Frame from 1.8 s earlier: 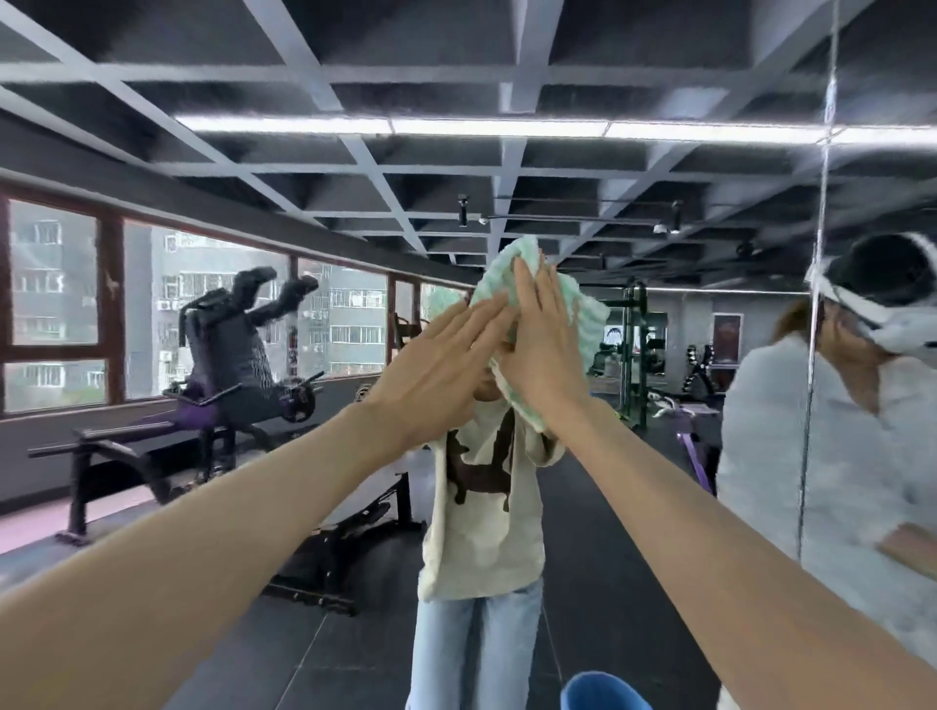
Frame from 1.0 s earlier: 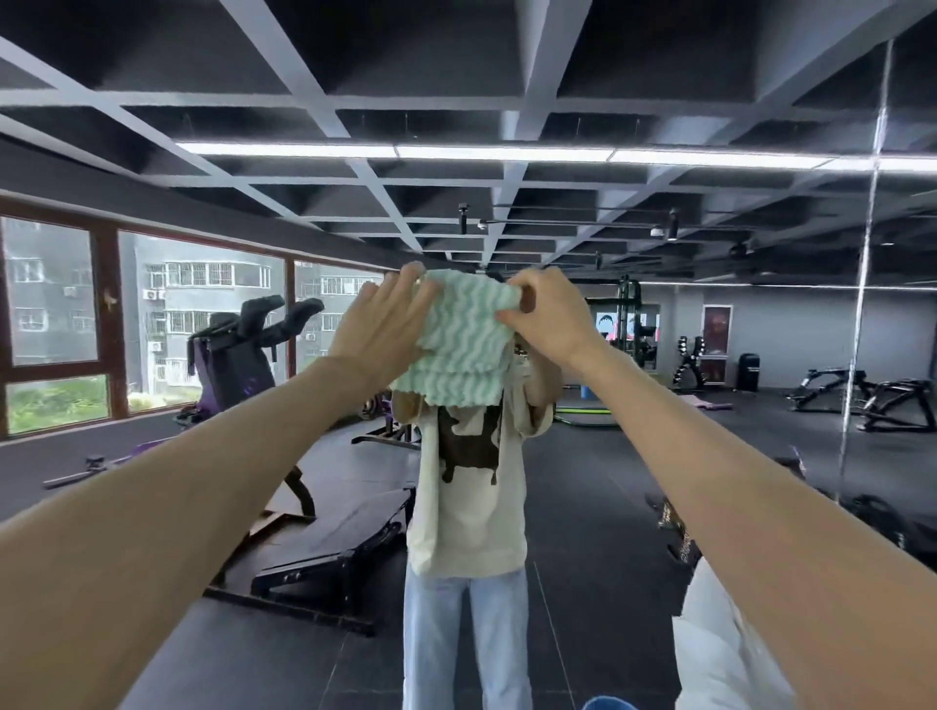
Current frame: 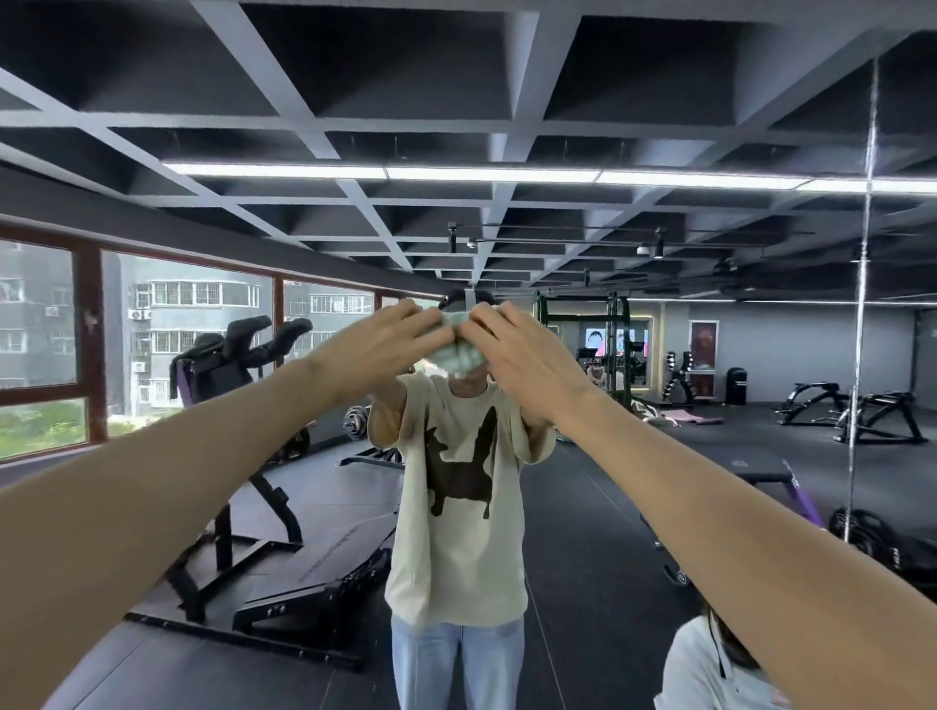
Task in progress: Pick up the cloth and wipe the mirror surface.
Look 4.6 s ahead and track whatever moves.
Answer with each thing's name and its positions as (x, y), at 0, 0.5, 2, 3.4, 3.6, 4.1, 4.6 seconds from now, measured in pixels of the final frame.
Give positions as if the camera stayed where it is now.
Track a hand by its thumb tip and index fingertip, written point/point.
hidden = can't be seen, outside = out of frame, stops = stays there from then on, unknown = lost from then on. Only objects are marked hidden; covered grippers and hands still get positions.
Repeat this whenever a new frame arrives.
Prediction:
light green cloth: (455, 345) (494, 238) (555, 154) (379, 72) (206, 79) (212, 43) (221, 95)
left hand: (388, 360)/(439, 328) (472, 262)/(487, 236) (538, 141)/(537, 108) (151, 113)/(161, 116) (115, 121)/(129, 126) (85, 135)/(98, 136) (77, 148)/(102, 158)
right hand: (490, 362)/(459, 330) (507, 285)/(517, 238) (565, 205)/(549, 144) (380, 94)/(378, 12) (223, 112)/(168, 35) (228, 62)/outside (234, 117)/(188, 61)

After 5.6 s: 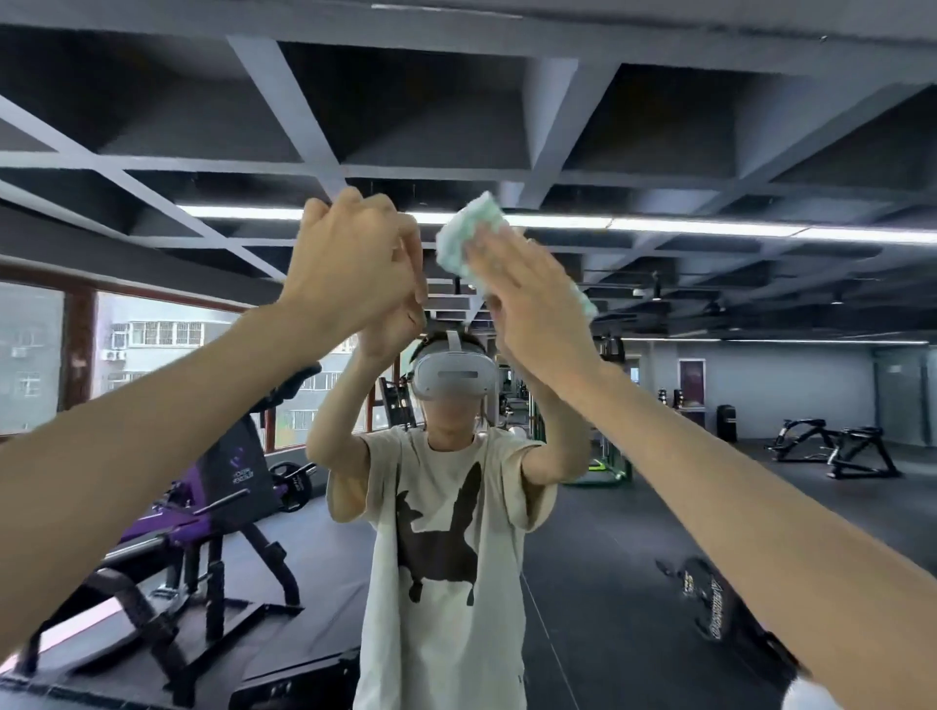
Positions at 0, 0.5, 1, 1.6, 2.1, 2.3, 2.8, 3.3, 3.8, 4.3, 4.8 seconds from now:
light green cloth: (498, 261) (502, 251) (605, 298) (776, 270) (686, 227) (605, 295) (612, 384) (491, 423) (441, 504) (482, 624) (613, 426)
left hand: (390, 245)/(405, 259) (480, 263)/(481, 268) (541, 314)/(548, 322) (584, 329)/(580, 334) (576, 317)/(575, 329) (552, 352)/(554, 361) (494, 400)/(486, 422) (394, 445)/(429, 468) (375, 494)/(403, 511) (406, 524)/(449, 539) (488, 466)/(525, 471)
right hand: (509, 292)/(469, 235) (497, 286)/(465, 252) (621, 333)/(598, 277) (774, 297)/(778, 230) (687, 265)/(675, 193) (641, 321)/(588, 279) (630, 417)/(596, 365) (548, 451)/(479, 414) (505, 507)/(417, 496) (511, 619)/(439, 617) (652, 464)/(597, 420)

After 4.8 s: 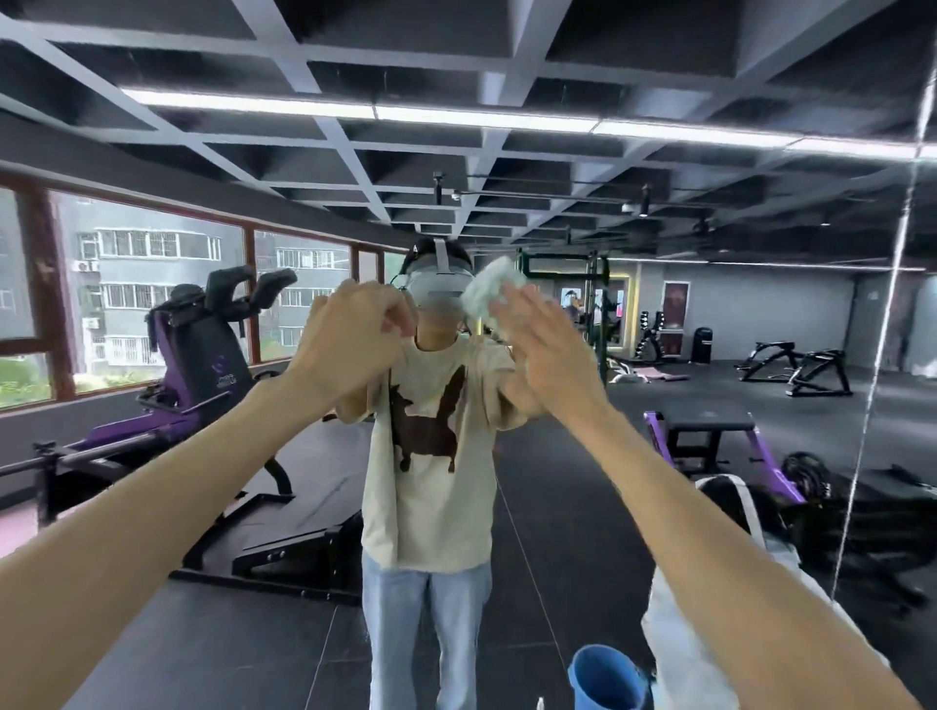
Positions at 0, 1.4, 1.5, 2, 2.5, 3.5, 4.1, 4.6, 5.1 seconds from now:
light green cloth: (508, 305) (625, 137) (553, 209) (617, 381) (510, 512) (550, 445) (446, 482) (560, 483) (385, 560)
left hand: (381, 327)/(410, 330) (499, 253)/(523, 269) (500, 272)/(522, 290) (435, 457)/(463, 480) (394, 604)/(419, 628) (390, 571)/(409, 579) (378, 582)/(399, 579) (374, 597)/(384, 600) (323, 623)/(337, 616)
right hand: (540, 338)/(493, 298) (615, 174)/(623, 94) (556, 249)/(535, 185) (604, 402)/(626, 353) (514, 533)/(501, 492) (536, 451)/(541, 413) (444, 490)/(412, 470) (560, 494)/(565, 457) (383, 572)/(342, 557)

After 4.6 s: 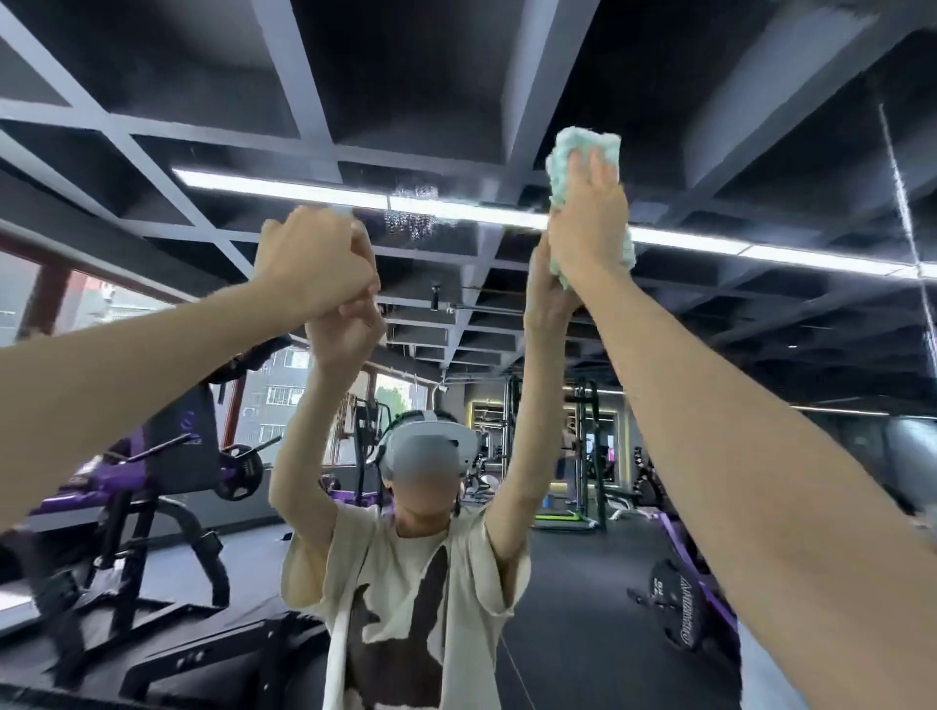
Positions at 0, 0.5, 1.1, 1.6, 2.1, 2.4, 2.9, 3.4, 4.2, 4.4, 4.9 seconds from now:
light green cloth: (587, 193) (377, 238) (455, 196) (372, 218) (444, 159) (335, 241) (322, 221) (313, 156) (516, 168) (350, 246) (476, 228)
left hand: (358, 271)/(370, 279) (286, 265)/(307, 265) (300, 301)/(331, 293) (225, 277)/(254, 265) (232, 236)/(232, 246) (236, 248)/(235, 254) (233, 239)/(221, 253) (229, 231)/(218, 245) (239, 242)/(228, 259) (253, 279)/(248, 285) (264, 296)/(260, 258)
right hand: (588, 203)/(591, 147) (374, 254)/(325, 222) (440, 211)/(430, 138) (390, 233)/(336, 175) (442, 162)/(425, 97) (339, 240)/(284, 197) (320, 236)/(281, 186) (294, 151)/(266, 113) (502, 173)/(513, 113) (354, 266)/(310, 219) (472, 243)/(451, 178)

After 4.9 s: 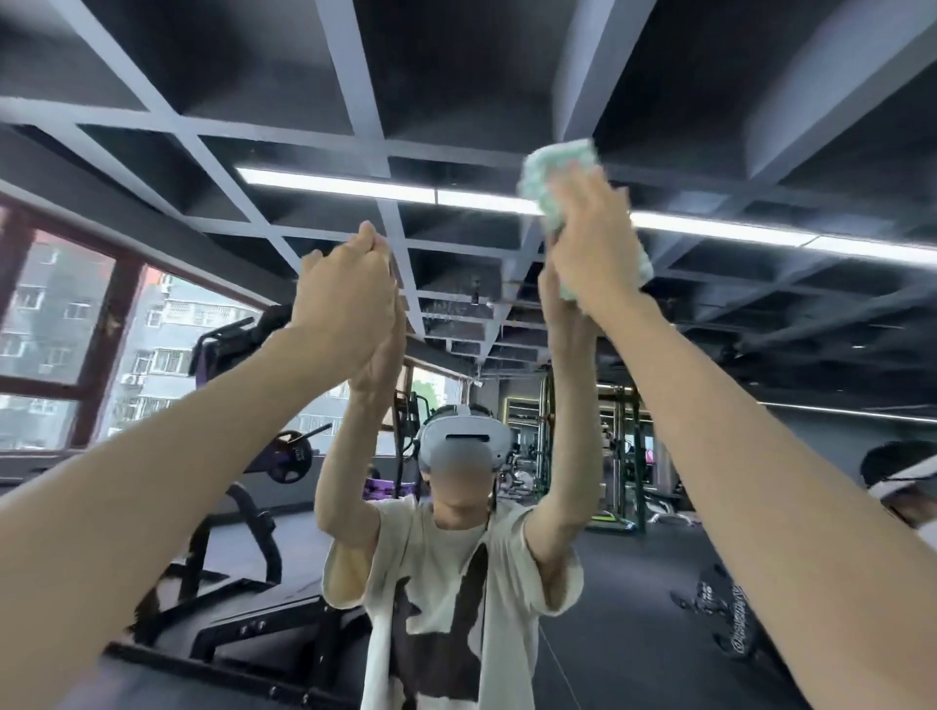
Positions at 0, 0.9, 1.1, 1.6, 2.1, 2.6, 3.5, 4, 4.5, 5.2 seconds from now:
light green cloth: (580, 209) (416, 318) (541, 271) (439, 423) (515, 472) (514, 467) (465, 377) (529, 202) (456, 183) (598, 310)
left hand: (385, 274)/(380, 239) (304, 343)/(320, 315) (332, 350)/(341, 319) (342, 356)/(359, 317) (416, 387)/(437, 340) (464, 375)/(475, 341) (376, 389)/(388, 356) (314, 341)/(339, 341) (330, 313)/(314, 323) (395, 379)/(409, 374)
right hand: (574, 224)/(558, 160) (447, 345)/(355, 300) (535, 295)/(511, 219) (453, 464)/(380, 421) (538, 494)/(481, 440) (527, 496)/(450, 458) (493, 396)/(412, 361) (526, 209)/(505, 154) (450, 200)/(416, 146) (590, 322)/(573, 268)

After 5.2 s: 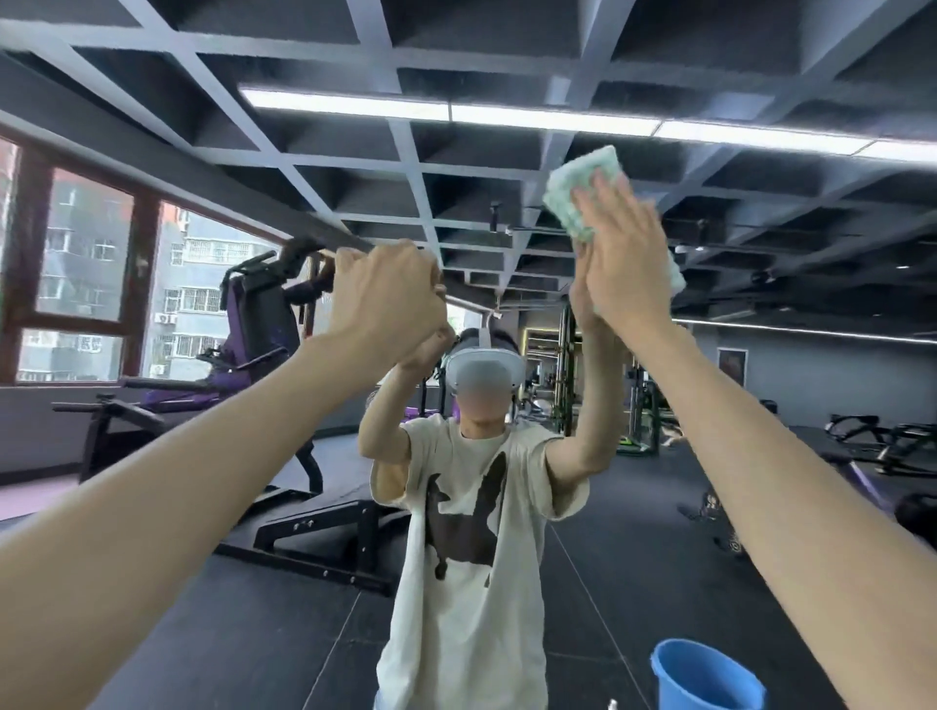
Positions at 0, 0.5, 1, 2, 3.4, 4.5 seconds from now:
light green cloth: (605, 220) (708, 308) (636, 367) (584, 394) (699, 238) (838, 436)
left hand: (419, 284)/(430, 282) (457, 335)/(478, 330) (451, 361)/(469, 335) (471, 449)/(472, 408) (501, 429)/(486, 431) (507, 455)/(490, 439)
right hand: (597, 232)/(582, 179) (693, 323)/(704, 258) (638, 396)/(611, 340) (592, 431)/(552, 375) (689, 227)/(685, 179) (824, 441)/(842, 389)

